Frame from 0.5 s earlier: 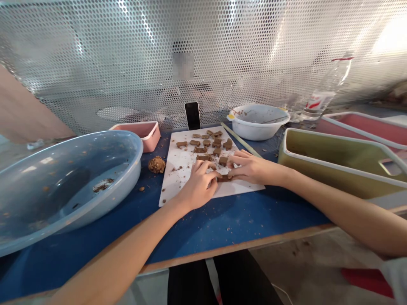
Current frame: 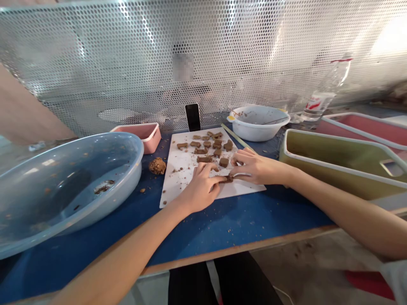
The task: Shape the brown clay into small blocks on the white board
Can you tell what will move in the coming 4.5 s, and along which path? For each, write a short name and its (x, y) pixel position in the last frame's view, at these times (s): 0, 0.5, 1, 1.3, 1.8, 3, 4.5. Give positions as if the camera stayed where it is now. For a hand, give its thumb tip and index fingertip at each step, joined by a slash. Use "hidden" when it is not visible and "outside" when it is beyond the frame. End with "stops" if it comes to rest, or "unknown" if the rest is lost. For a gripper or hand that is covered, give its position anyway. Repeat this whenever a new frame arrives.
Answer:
left hand: (217, 183)/(227, 181) (219, 184)/(231, 180) (219, 184)/(231, 181) (219, 184)/(231, 181) (218, 182)/(229, 180) (218, 181)/(225, 181) (182, 168)/(183, 165)

